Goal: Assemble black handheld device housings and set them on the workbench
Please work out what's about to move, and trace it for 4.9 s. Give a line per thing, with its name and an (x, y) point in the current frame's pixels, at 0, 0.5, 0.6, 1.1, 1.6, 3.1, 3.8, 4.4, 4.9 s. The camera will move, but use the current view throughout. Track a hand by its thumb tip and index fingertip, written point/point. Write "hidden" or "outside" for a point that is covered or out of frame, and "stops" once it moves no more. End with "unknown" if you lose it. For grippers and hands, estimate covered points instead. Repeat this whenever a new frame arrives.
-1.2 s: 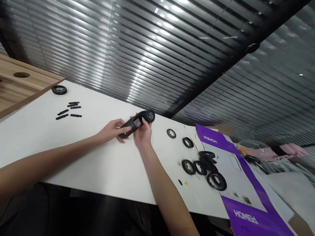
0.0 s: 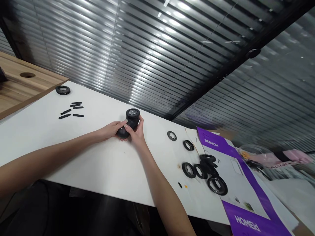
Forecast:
black handheld device housing: (130, 122) (129, 121) (128, 121) (119, 116) (116, 116) (117, 117) (119, 118) (121, 120) (122, 122)
black plastic housing cover: (123, 132) (122, 132) (121, 132) (121, 127) (123, 125) (136, 121) stops
left hand: (130, 119)/(129, 131) (130, 120)/(129, 131) (130, 119)/(130, 130) (126, 114)/(128, 126) (124, 113)/(128, 123) (120, 116)/(124, 123) (119, 118)/(127, 122) (119, 120)/(124, 124) (118, 123)/(123, 124)
right hand: (124, 125)/(135, 113) (125, 122)/(135, 112) (123, 124)/(135, 110) (114, 131)/(124, 113) (116, 129)/(121, 115) (141, 114)/(132, 118) (138, 115)/(132, 119) (139, 114)/(134, 119) (138, 115)/(136, 120)

